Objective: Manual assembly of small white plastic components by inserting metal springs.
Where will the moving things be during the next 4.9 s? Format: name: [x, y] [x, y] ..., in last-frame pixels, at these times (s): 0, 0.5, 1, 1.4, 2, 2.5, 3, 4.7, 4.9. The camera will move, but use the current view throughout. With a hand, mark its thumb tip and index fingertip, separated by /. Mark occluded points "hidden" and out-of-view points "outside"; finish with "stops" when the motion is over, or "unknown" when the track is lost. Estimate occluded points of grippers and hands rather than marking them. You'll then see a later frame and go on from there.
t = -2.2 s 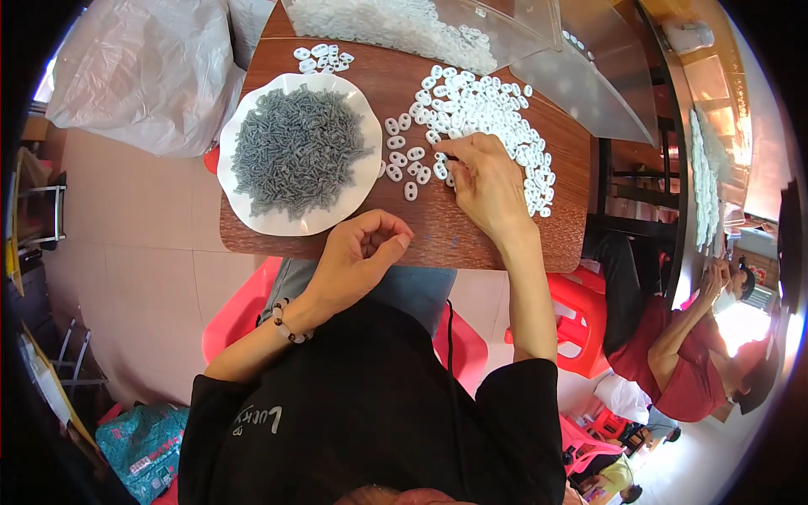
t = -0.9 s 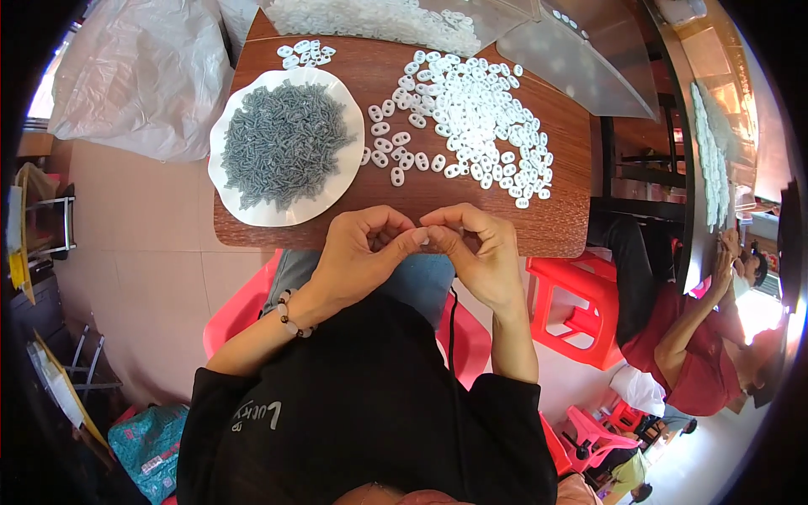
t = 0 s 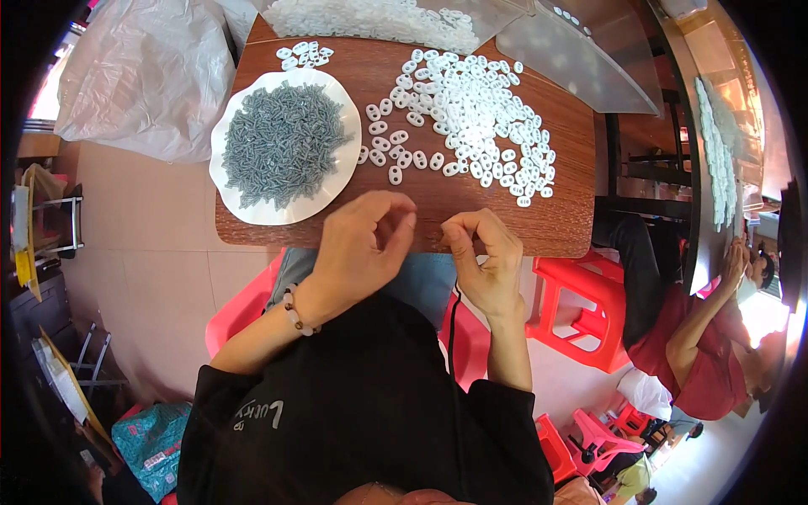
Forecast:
white oval two-hole plastic shell: hidden hidden hidden hidden hidden hidden hidden [358, 156] [340, 159]
small white plastic plunger insert: hidden hidden hidden hidden hidden hidden hidden [384, 197] [356, 188]
left hand: [415, 219]/[410, 213] [404, 191]/[401, 170] [462, 151]/[465, 133] [445, 137]/[446, 131] [429, 190]/[428, 181] [432, 167]/[431, 158] [441, 143]/[438, 136] [333, 161]/[353, 160] [326, 163]/[341, 158]
right hand: [449, 230]/[452, 227] [461, 232]/[464, 218] [467, 238]/[466, 234] [470, 236]/[466, 230] [467, 218]/[462, 209] [462, 219]/[459, 213] [466, 215]/[464, 207] [386, 193]/[382, 182] [362, 182]/[354, 176]

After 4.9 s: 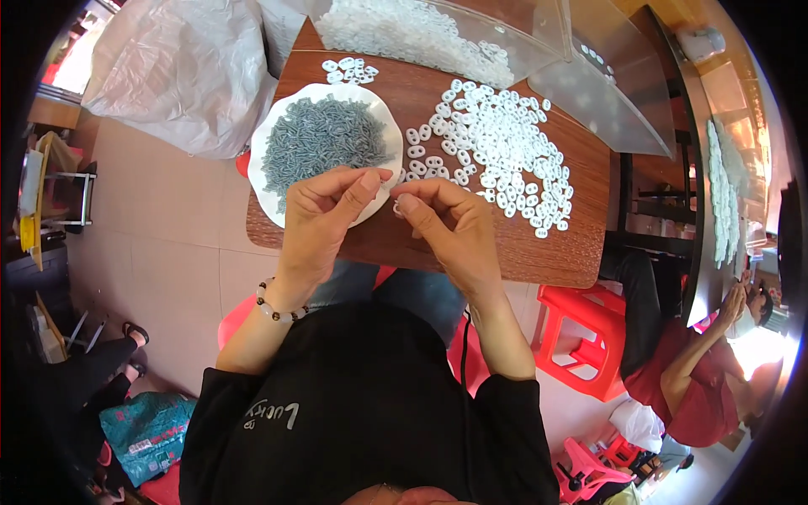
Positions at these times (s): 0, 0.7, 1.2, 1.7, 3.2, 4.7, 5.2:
white oval two-hole plastic shell: [383, 178] hidden hidden [453, 213] stops
small white plastic plunger insert: [398, 207] hidden hidden [445, 253] [453, 257] [483, 239] [485, 236]
small gray metal spring: hidden [348, 168] [386, 199] [440, 244] [450, 256] hidden hidden
left hand: [372, 180]/[385, 177] [323, 166]/[339, 163] [371, 193]/[383, 203] [429, 240]/[437, 247] [445, 256]/[449, 253] [438, 215]/[444, 210] [421, 223]/[424, 205]
right hand: [405, 202]/[395, 195] [360, 175]/[363, 163] [401, 207]/[398, 200] [451, 256]/[450, 236] [462, 260]/[464, 253] [490, 241]/[491, 235] [495, 235]/[489, 233]

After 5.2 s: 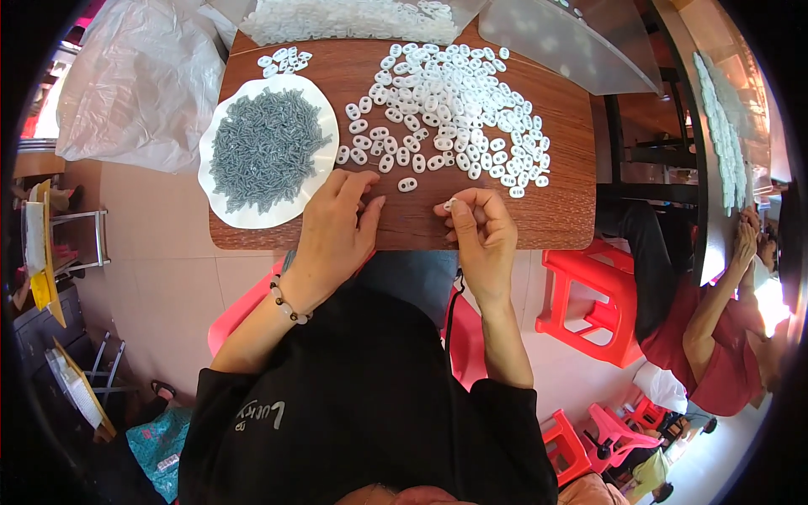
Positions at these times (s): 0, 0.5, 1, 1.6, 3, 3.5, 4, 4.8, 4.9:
small white plastic plunger insert: [449, 205] [438, 201] [437, 198] hidden [434, 230] [426, 232] stops
left hand: [376, 200]/[375, 181] [375, 172]/[379, 158] [362, 167]/[373, 150] [424, 236]/[421, 236] [411, 230]/[411, 231] stops
right hand: [459, 202]/[454, 201] [445, 200]/[442, 196] [443, 198]/[441, 194] [432, 245]/[431, 229] [442, 232]/[435, 233] [436, 232]/[431, 236] [434, 230]/[432, 236] stops

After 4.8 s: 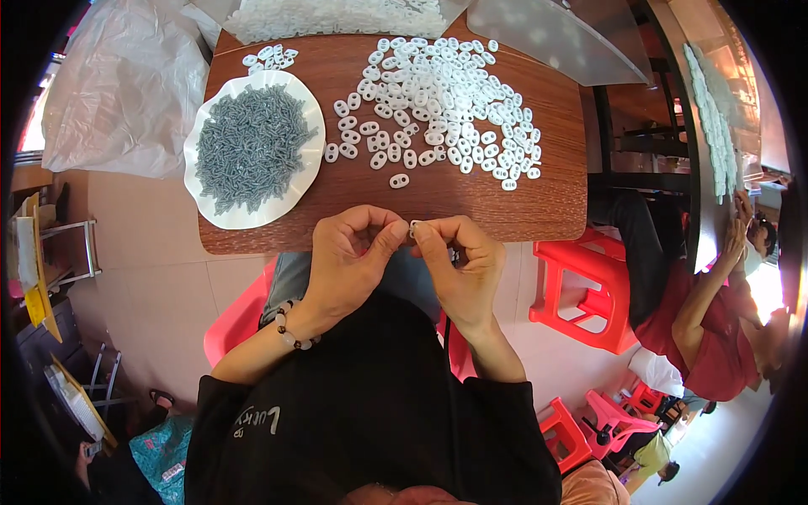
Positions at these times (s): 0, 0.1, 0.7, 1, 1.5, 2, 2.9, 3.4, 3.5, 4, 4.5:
white oval two-hole plastic shell: [399, 181] [399, 181] [399, 181] [399, 181] [399, 179] [401, 193] [399, 217] stops
small white plastic plunger insert: [413, 229] [413, 228] [417, 220] [417, 221] [451, 220] [454, 212] [443, 224] [430, 234] [430, 234] [419, 233] [418, 231]
small gray metal spring: [409, 230] [408, 230] [408, 219] [408, 219] [441, 218] [444, 210] [433, 222] [419, 232] [419, 232] [411, 229] [409, 228]
left hand: [407, 227]/[404, 229] [405, 225]/[403, 227] [387, 210]/[403, 223] [380, 208]/[399, 219] [401, 186]/[395, 169] [401, 196]/[401, 186] [385, 208]/[404, 203] [387, 224]/[398, 212] stops
right hand: [422, 229]/[420, 234] [422, 228]/[420, 233] [425, 220]/[420, 225] [425, 220]/[420, 224] [459, 219]/[453, 223] [463, 211]/[455, 214] [453, 222]/[443, 224] [437, 231]/[436, 236] [436, 232]/[434, 237] [428, 230]/[427, 237] [426, 227]/[424, 234]

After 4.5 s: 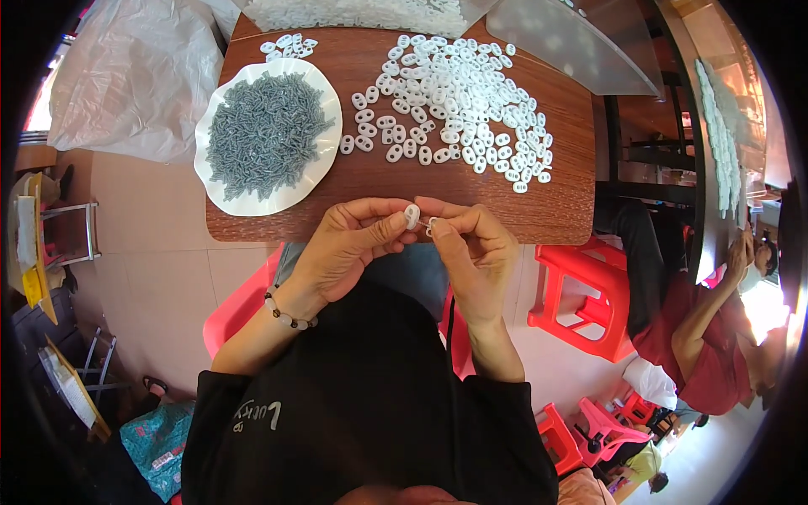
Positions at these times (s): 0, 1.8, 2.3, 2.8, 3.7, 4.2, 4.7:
white oval two-hole plastic shell: [412, 216] [410, 220] [411, 224] [416, 233] [422, 265] [475, 221] [474, 235]
small white plastic plunger insert: [432, 227] [428, 230] [427, 234] [427, 240] [431, 275] [476, 232] [475, 245]
left hand: [396, 217]/[412, 208] [402, 227]/[411, 211] [406, 229]/[413, 216] [408, 239]/[415, 225] [410, 265]/[421, 253] [457, 212]/[463, 239] [461, 230]/[468, 244]
right hand: [440, 224]/[438, 230] [438, 232]/[432, 234] [439, 235]/[433, 238] [436, 241]/[432, 245] [430, 291]/[404, 237] [478, 243]/[465, 197] [470, 253]/[465, 202]

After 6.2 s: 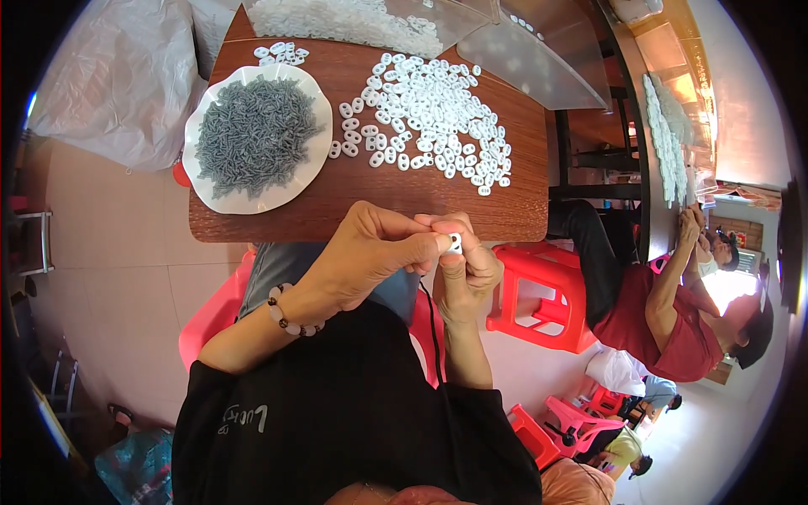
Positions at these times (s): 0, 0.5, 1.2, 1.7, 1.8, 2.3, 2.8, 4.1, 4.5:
white oval two-hole plastic shell: [452, 242] [453, 239] [445, 222] [434, 218] [429, 218] [415, 228] [410, 235] [400, 237] [386, 245]
small white plastic plunger insert: [454, 251] [455, 247] [447, 229] hidden hidden hidden hidden hidden hidden
left hand: [443, 244]/[440, 261] [442, 244]/[442, 258] [435, 222]/[442, 220] [425, 222]/[432, 225] [422, 224]/[430, 225] [409, 235]/[414, 229] [396, 236]/[406, 234] [397, 234]/[397, 234] [389, 250]/[387, 256]
right hand: [451, 256]/[434, 224] [450, 247]/[435, 221] [452, 233]/[431, 194] [443, 228]/[439, 205] [437, 225]/[437, 212] [422, 234]/[419, 234] [420, 242]/[420, 244] [405, 246]/[407, 240] [398, 255]/[398, 258]

